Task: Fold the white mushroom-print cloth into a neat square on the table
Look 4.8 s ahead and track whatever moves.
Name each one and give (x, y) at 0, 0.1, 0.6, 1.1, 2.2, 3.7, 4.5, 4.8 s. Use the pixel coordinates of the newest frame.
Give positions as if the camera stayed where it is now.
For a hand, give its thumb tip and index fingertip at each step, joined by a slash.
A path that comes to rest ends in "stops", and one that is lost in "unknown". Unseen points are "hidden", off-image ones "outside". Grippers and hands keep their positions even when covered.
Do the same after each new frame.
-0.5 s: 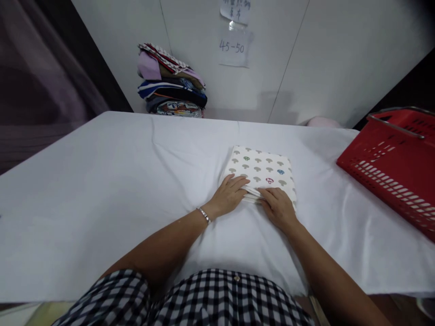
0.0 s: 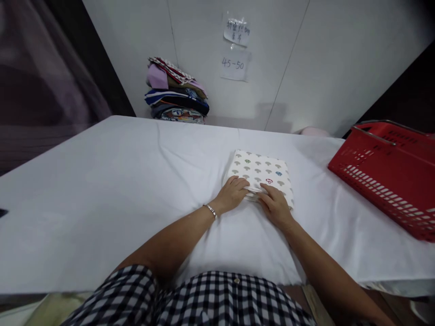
left hand: (246, 191)/(246, 194) (246, 191)/(247, 194) (244, 192)/(248, 192) (246, 195)/(246, 193) (236, 188)/(244, 190) (229, 187)/(229, 183) (235, 158)/(230, 155) (233, 156)/(230, 157)
right hand: (261, 200)/(256, 194) (259, 199)/(255, 194) (259, 198)/(255, 197) (258, 199)/(254, 198) (259, 200)/(250, 193) (282, 188)/(286, 178) (239, 205)/(233, 192) (239, 205)/(231, 195)

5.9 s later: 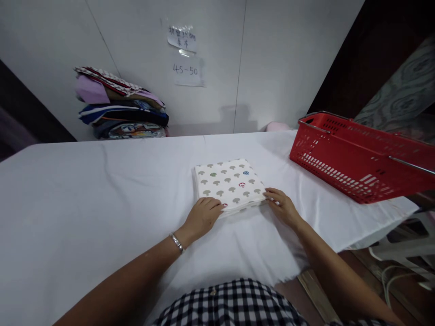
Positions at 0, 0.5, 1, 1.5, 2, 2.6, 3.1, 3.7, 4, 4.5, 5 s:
left hand: (221, 211)/(227, 207) (224, 209)/(231, 208) (223, 207)/(227, 206) (223, 207)/(226, 207) (225, 210)/(231, 211) (231, 211)/(232, 210) (230, 211)/(231, 213) (222, 188)/(222, 185) (216, 171)/(214, 167) (225, 187)/(224, 177) (230, 205)/(229, 191)
right hand: (269, 200)/(263, 194) (263, 199)/(257, 197) (262, 198)/(256, 196) (262, 198)/(255, 196) (262, 199)/(255, 198) (259, 202)/(253, 203) (258, 204)/(253, 205) (249, 207)/(246, 210) (249, 207)/(244, 211) (248, 209)/(242, 209) (246, 211)/(240, 211)

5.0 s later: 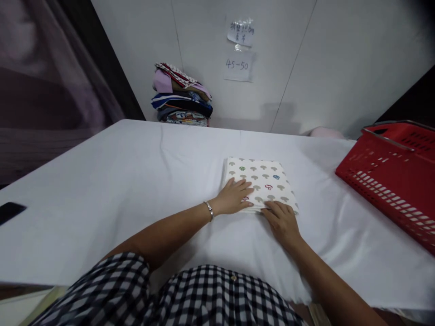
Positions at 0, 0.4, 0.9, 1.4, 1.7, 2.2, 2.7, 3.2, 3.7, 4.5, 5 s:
left hand: (253, 202)/(254, 189) (248, 208)/(252, 200) (247, 206)/(248, 204) (245, 207)/(247, 203) (245, 206)/(247, 203) (239, 206)/(242, 203) (226, 206)/(227, 202) (224, 206)/(224, 206) (226, 186)/(223, 185) (219, 183)/(220, 177) (222, 179)/(226, 181)
right hand: (268, 213)/(262, 211) (284, 214)/(275, 207) (289, 212)/(281, 205) (300, 208)/(295, 204) (296, 213)/(293, 203) (296, 213)/(290, 205) (268, 210)/(261, 204) (250, 209)/(244, 205) (236, 210)/(228, 206) (254, 225)/(249, 220) (245, 213)/(246, 218)

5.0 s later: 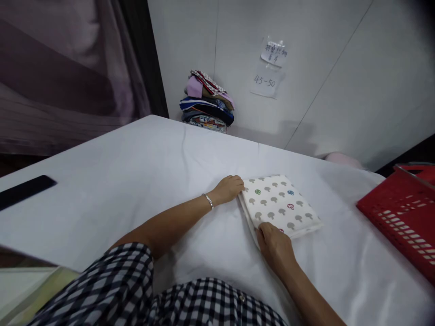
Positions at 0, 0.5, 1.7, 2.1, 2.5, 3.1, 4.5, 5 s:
white mushroom-print cloth: (277, 206) (277, 205) (269, 209) (271, 213) (271, 211) (268, 210) (269, 210) (257, 193)
left hand: (240, 189)/(243, 192) (246, 189)/(253, 186) (239, 199)/(237, 203) (244, 179)/(246, 170) (244, 175)/(248, 174) (242, 173)/(246, 171) (275, 238)/(277, 215) (229, 194)/(242, 195)
right hand: (261, 230)/(261, 236) (255, 235)/(253, 238) (270, 228)/(268, 214) (239, 239)/(237, 214) (240, 241)/(232, 223) (236, 241)/(231, 222) (297, 205)/(293, 209) (295, 210)/(290, 213)

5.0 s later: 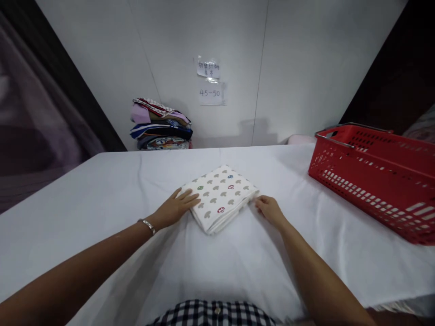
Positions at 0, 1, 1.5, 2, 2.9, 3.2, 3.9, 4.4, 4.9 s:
left hand: (190, 208)/(204, 205) (216, 225)/(218, 217) (215, 224)/(217, 220) (229, 213)/(229, 212) (225, 213)/(224, 215) (224, 214)/(225, 215) (213, 225)/(217, 227) (195, 225)/(199, 225) (201, 220)/(203, 219)
right hand: (255, 199)/(254, 204) (256, 200)/(252, 192) (257, 199)/(250, 195) (251, 201)/(245, 199) (250, 201)/(243, 199) (248, 201)/(242, 199) (253, 201)/(248, 199) (250, 203)/(250, 200) (234, 213)/(229, 212)

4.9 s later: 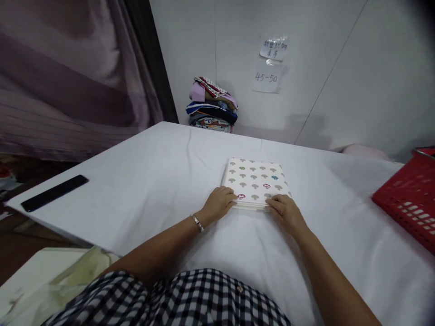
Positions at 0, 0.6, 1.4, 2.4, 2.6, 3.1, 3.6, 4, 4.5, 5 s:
left hand: (236, 201)/(237, 201) (223, 184)/(221, 188) (228, 180)/(224, 185) (229, 170)/(227, 174) (235, 171)/(231, 168) (237, 177)/(233, 169) unknown
right hand: (269, 206)/(264, 204) (263, 211)/(256, 203) (262, 211)/(254, 205) (264, 201)/(261, 208) (273, 187)/(271, 187) (275, 185)/(277, 179) (280, 198)/(281, 191) (259, 206)/(254, 204) stops

